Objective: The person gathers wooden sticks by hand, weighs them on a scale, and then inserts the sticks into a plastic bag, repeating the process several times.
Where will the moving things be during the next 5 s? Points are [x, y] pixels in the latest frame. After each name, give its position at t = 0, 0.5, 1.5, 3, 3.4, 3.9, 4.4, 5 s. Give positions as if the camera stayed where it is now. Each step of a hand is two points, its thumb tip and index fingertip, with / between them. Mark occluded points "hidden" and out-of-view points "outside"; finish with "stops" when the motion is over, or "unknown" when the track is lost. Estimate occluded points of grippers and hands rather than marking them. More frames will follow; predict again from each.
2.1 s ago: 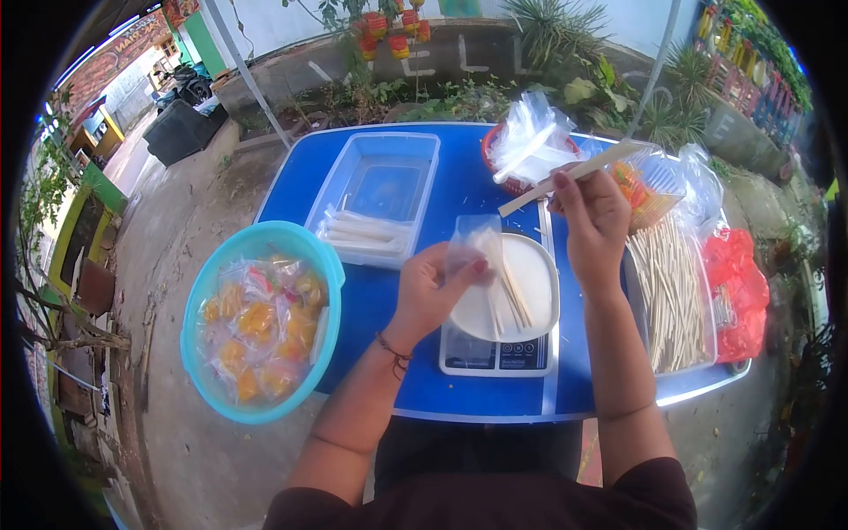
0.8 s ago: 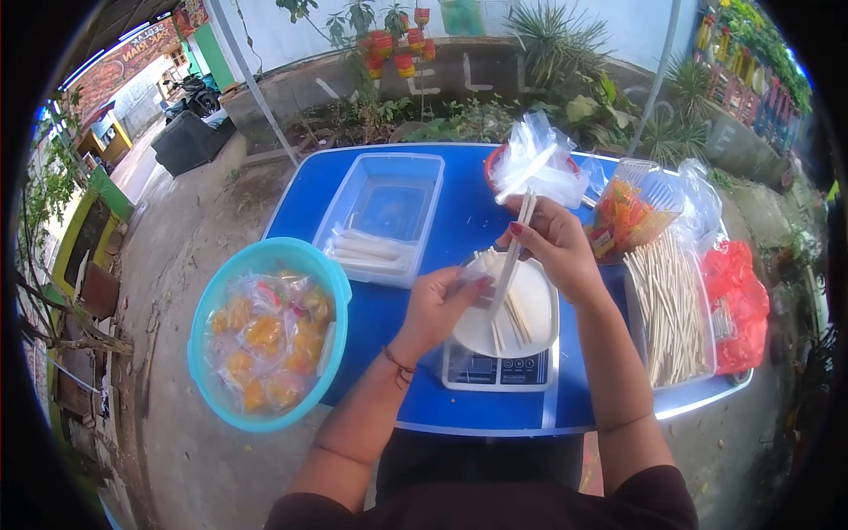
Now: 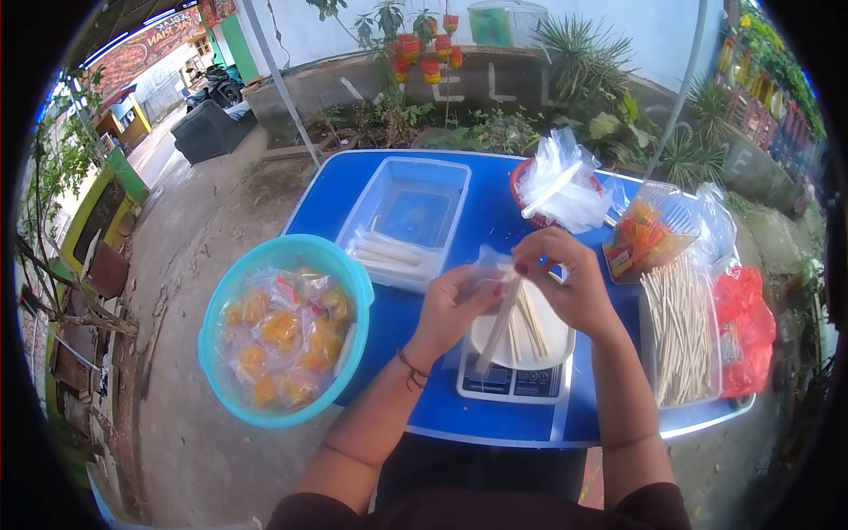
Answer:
clear plastic bag: [485, 305] [485, 289] [482, 288] [507, 302] [503, 309] [500, 308] [494, 305] [476, 289]
small bunch of wooden sticks: [498, 322] [506, 298] [502, 295] [513, 326] [513, 331] [503, 331] [500, 323] [489, 303]
small bunch of wooden sticks: [530, 318] [530, 318] [524, 301] [588, 221] [548, 243] [541, 263] [514, 306] [489, 295]
left hand: [496, 287]/[502, 277] [499, 294]/[499, 293] [492, 289]/[500, 281] [514, 322]/[516, 306] [511, 306]/[518, 292] [504, 296]/[512, 287] [497, 287]/[505, 278] [485, 281]/[491, 280]
right hand: [521, 269]/[522, 258] [550, 252]/[549, 251] [527, 297]/[536, 295] [589, 210]/[576, 222] [538, 239]/[541, 249] [537, 254]/[545, 214] [531, 263]/[523, 247] [536, 285]/[539, 285]

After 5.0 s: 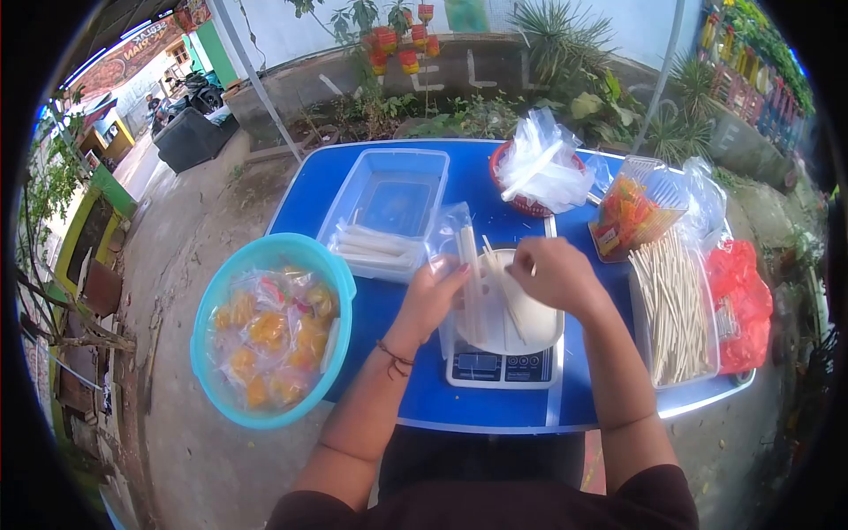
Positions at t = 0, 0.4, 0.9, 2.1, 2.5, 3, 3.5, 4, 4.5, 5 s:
clear plastic bag: [458, 276] [457, 277] [456, 265] [493, 290] [491, 293] [489, 291] [451, 287] [360, 378] [361, 361] [361, 367]
small bunch of wooden sticks: [472, 289] [470, 290] [470, 278] [493, 312] [494, 312] [489, 313] [452, 312] [428, 335] [404, 357] [380, 379]
small bunch of wooden sticks: [470, 281] [470, 283] [468, 274] [490, 308] [491, 310] hidden hidden hidden hidden hidden
small bunch of wooden sticks: [505, 291] [498, 280] [491, 255] [590, 189] [552, 206] [521, 240] [455, 269] hidden hidden hidden
left hand: [466, 267]/[473, 266] [465, 269]/[473, 268] [462, 262]/[474, 257] [497, 300]/[504, 288] [498, 300]/[506, 277] [487, 283]/[502, 269] [443, 285]/[455, 266] [371, 370]/[378, 355] [386, 370]/[381, 354] [386, 385]/[377, 368]
right hand: [520, 268]/[523, 267] [514, 294]/[517, 287] [496, 259]/[500, 254] [603, 187]/[595, 187] [557, 194]/[550, 196] [523, 217]/[521, 185] [473, 278]/[476, 207] [368, 360]/[321, 338] [381, 363]/[362, 360] [374, 378]/[353, 334]

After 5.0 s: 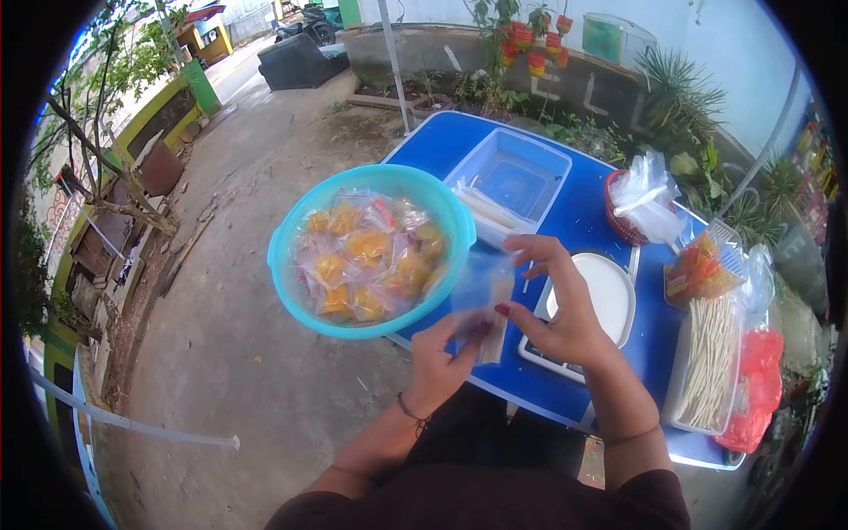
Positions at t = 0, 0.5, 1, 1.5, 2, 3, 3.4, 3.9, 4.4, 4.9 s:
clear plastic bag: [481, 302] [480, 282] [435, 298] [434, 306] [488, 323] [528, 324] [522, 330] [519, 319] [519, 312] [514, 310]
small bunch of wooden sticks: [494, 318] [492, 299] [461, 294] [461, 297] [512, 309] [548, 315] [548, 321] [544, 314] [541, 308] [528, 309]
left hand: [483, 330]/[482, 312] [464, 329]/[453, 309] [452, 319]/[448, 302] [453, 313]/[451, 300] [503, 316]/[503, 308] [485, 304]/[483, 280] [479, 320]/[471, 306] [542, 336]/[541, 309] [537, 323]/[541, 311] [538, 317]/[536, 302]
right hand: [502, 311]/[508, 264] [470, 344]/[469, 311] [473, 341]/[474, 325] [486, 338]/[479, 334] [537, 357]/[530, 343] [562, 349]/[552, 339] [567, 351]/[556, 343] [565, 348]/[556, 339] [565, 349]/[561, 318] [552, 349]/[550, 318]

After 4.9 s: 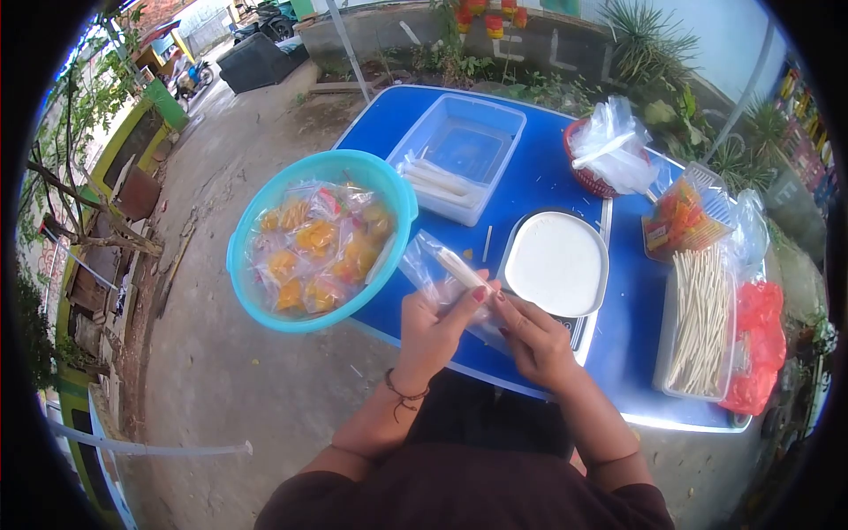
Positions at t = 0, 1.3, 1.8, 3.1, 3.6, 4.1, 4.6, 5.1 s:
clear plastic bag: [457, 285] [460, 272] [465, 265] [437, 161] [426, 169] [437, 175] stops
left hand: [482, 291]/[483, 273] [488, 297]/[491, 285] [492, 286]/[493, 268] [460, 178]/[450, 157] [449, 193]/[445, 179] [465, 162]/[462, 139] [641, 252]/[658, 219] [679, 347]/[691, 334]
right hand: [509, 323]/[499, 290] [516, 318]/[508, 290] [515, 316]/[510, 302] [464, 161]/[471, 159] [456, 174]/[459, 174] [477, 152]/[477, 146] [658, 247]/[664, 236] [705, 352]/[710, 338]

